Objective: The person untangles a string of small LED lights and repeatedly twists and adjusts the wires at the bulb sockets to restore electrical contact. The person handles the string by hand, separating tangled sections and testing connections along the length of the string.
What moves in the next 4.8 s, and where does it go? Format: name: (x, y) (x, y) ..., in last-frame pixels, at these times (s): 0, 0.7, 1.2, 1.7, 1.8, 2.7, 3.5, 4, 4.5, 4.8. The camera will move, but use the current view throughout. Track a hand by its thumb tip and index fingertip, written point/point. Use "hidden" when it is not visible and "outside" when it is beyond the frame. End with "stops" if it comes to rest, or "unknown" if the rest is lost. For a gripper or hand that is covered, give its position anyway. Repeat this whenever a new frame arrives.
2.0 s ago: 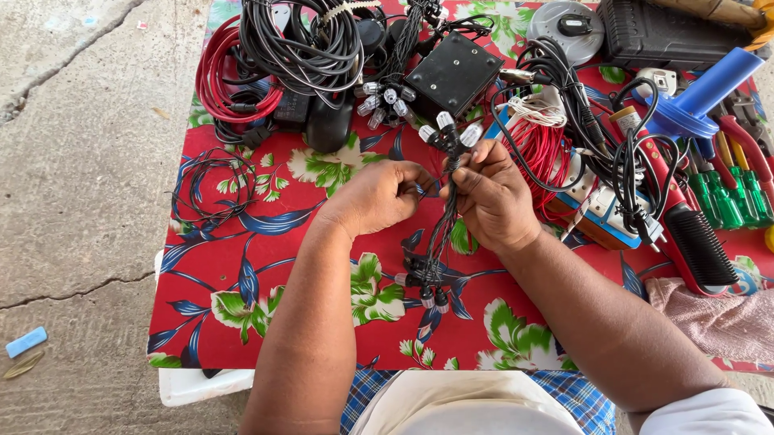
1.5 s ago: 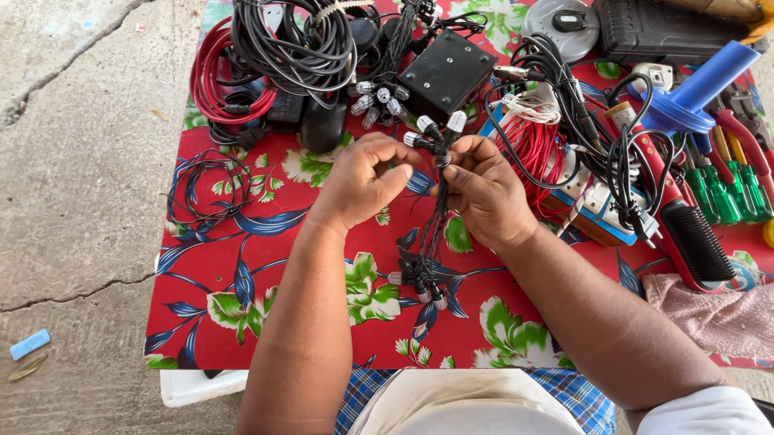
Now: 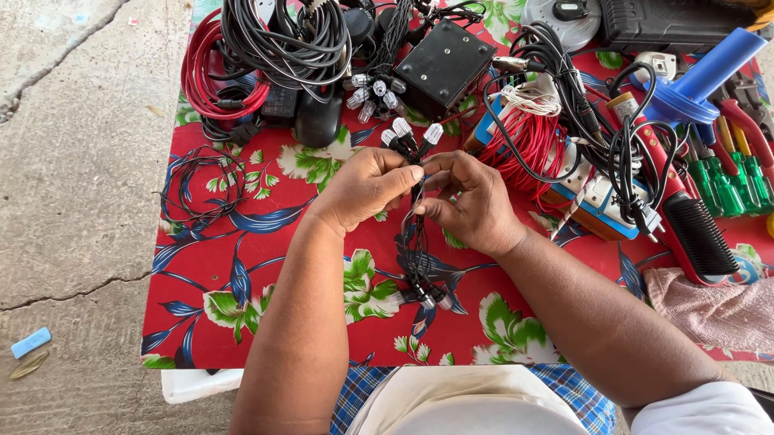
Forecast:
bundle of LED string lights with black wire: (415, 217) (412, 209) (404, 210) (411, 214) (413, 216) (417, 225) (437, 214) (429, 216) (439, 215) (431, 207)
left hand: (419, 170)/(408, 191) (407, 144)/(405, 139) (407, 138)/(402, 137) (423, 153)/(414, 146) (424, 154)/(417, 147) (435, 166)/(428, 160) (421, 157)/(415, 153) (424, 160)/(419, 154) (426, 164)/(418, 157) (413, 153)/(407, 147)
right hand: (417, 209)/(427, 170) (428, 180)/(430, 172) (437, 199)/(420, 188) (428, 183)/(436, 178) (430, 182)/(435, 176) (436, 185)/(440, 182) (439, 178)/(438, 178) (433, 180)/(440, 176) (480, 172)/(475, 160) (473, 167)/(467, 154)

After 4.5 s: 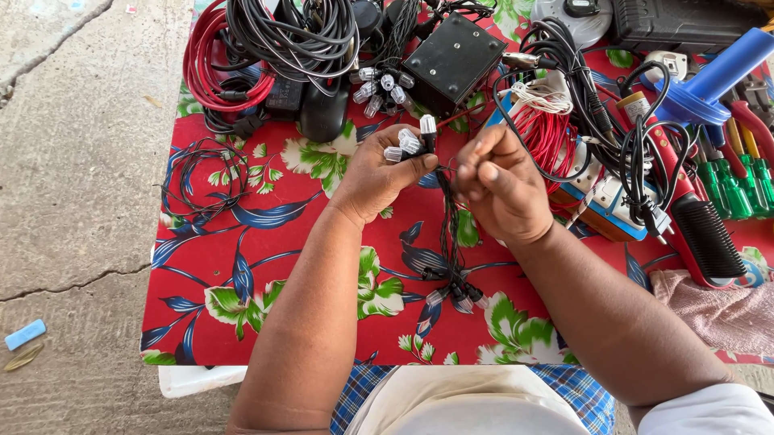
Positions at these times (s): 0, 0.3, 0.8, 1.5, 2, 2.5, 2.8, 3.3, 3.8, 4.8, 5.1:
bundle of LED string lights with black wire: (449, 211) (440, 204) (441, 216) (420, 216) (430, 213) (428, 221) (440, 207) (436, 198) (431, 207) (424, 214) (428, 217)
left hand: (436, 159)/(428, 152) (423, 148)/(417, 142) (435, 170)/(436, 151) (439, 160)/(435, 150) (434, 148)/(432, 153) (440, 154)/(434, 162) (424, 140)/(423, 142) (417, 136)/(418, 131) (398, 161)/(404, 134) (429, 151)/(425, 149) (427, 157)/(430, 151)
right hand: (493, 168)/(488, 156) (485, 163)/(479, 150) (446, 169)/(446, 162) (434, 183)/(450, 165) (442, 178)/(454, 165) (423, 197)/(448, 182) (452, 177)/(455, 174) (478, 151)/(478, 141) (440, 182)/(432, 177) (439, 178)/(448, 163) (426, 197)/(452, 159)

